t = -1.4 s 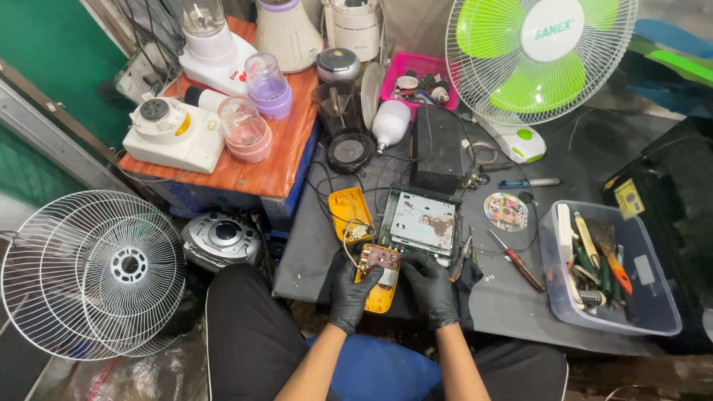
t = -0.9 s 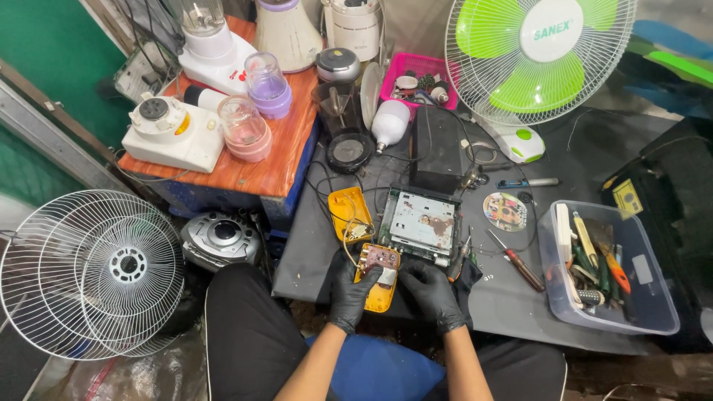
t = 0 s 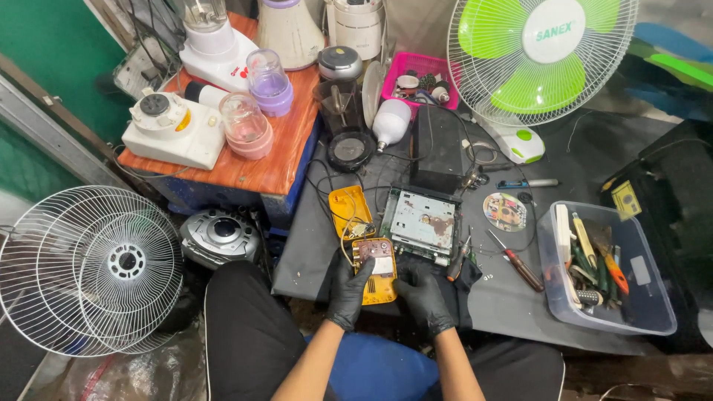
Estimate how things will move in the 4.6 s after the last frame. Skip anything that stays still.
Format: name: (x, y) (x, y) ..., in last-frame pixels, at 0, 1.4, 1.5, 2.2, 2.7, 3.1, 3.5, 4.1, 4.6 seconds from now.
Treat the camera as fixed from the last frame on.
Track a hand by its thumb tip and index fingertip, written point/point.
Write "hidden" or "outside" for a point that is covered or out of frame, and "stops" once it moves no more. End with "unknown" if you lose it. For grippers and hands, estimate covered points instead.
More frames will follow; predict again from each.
right hand: (387, 282)/(391, 274) (391, 276)/(397, 274) (387, 287)/(395, 286) (392, 286)/(395, 290) (402, 277)/(396, 276) (403, 275)/(399, 275) (410, 267)/(412, 263) (394, 258)/(396, 253) (395, 256)/(398, 250)

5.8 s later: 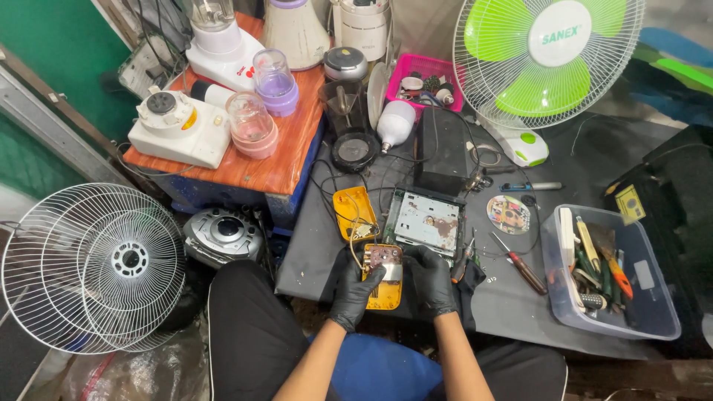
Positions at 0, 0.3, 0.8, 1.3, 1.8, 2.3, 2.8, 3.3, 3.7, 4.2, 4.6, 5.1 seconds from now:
black and orange screwdriver: (463, 263) (463, 263) (463, 263) (463, 263) (463, 263) (463, 263) (463, 263) (463, 263) (463, 263) (468, 256) (468, 258) (476, 256)
right hand: (403, 259)/(402, 253) (402, 258)/(400, 252) (397, 256)/(397, 253) (395, 256)/(398, 256) (397, 258)/(398, 257) (396, 257)/(398, 255) (394, 256)/(400, 254) (396, 256)/(401, 257) (425, 249)/(425, 250) (460, 249)/(467, 252) (460, 261)/(465, 264) (465, 261)/(475, 258)

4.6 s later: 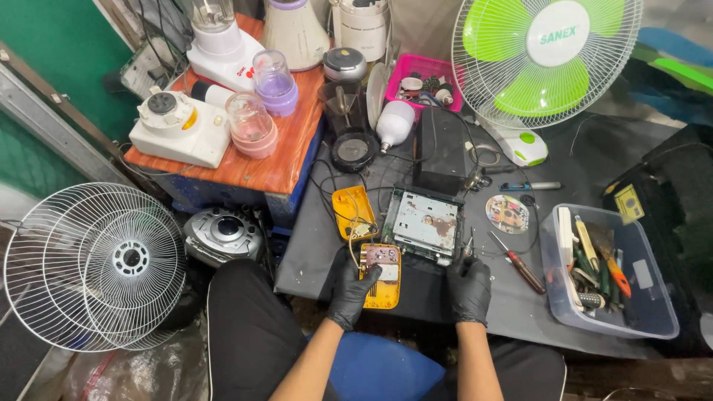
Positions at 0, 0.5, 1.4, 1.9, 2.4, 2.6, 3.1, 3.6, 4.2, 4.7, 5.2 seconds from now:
black and orange screwdriver: (466, 258) (474, 257) (422, 274) (420, 274) (420, 275) (420, 275) (423, 277) (421, 267) (411, 262) (413, 260) (421, 263)
right hand: (458, 262)/(463, 265) (463, 262)/(473, 259) (421, 268)/(421, 262) (417, 277)/(417, 269) (417, 274)/(415, 268) (414, 278)/(412, 272) (416, 277)/(417, 264) (421, 276)/(416, 264) (411, 272)/(409, 254) (414, 265)/(414, 259) (417, 258)/(414, 253)

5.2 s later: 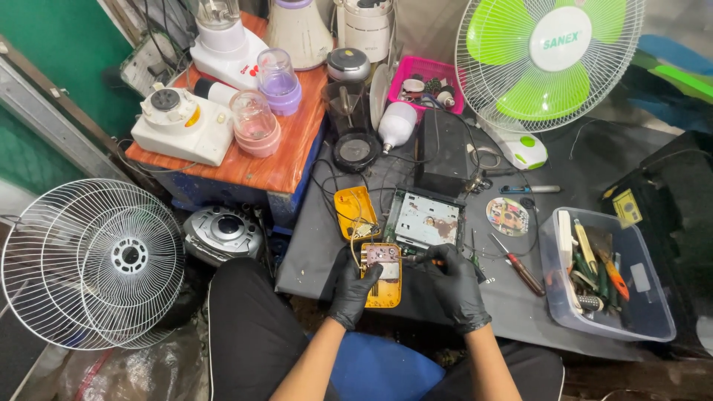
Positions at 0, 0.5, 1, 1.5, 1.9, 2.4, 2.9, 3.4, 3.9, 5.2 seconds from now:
black and orange screwdriver: (424, 262) (429, 263) (430, 264) (421, 263) (408, 257) (406, 251) (407, 250) hidden hidden (406, 256)
right hand: (419, 257)/(416, 253) (432, 260)/(432, 252) (434, 262)/(436, 258) (422, 269)/(420, 260) (414, 273)/(410, 267) (411, 266)/(403, 248) (417, 262)/(413, 243) (418, 251)/(414, 235) (404, 254)/(405, 247) (414, 263)/(414, 254)

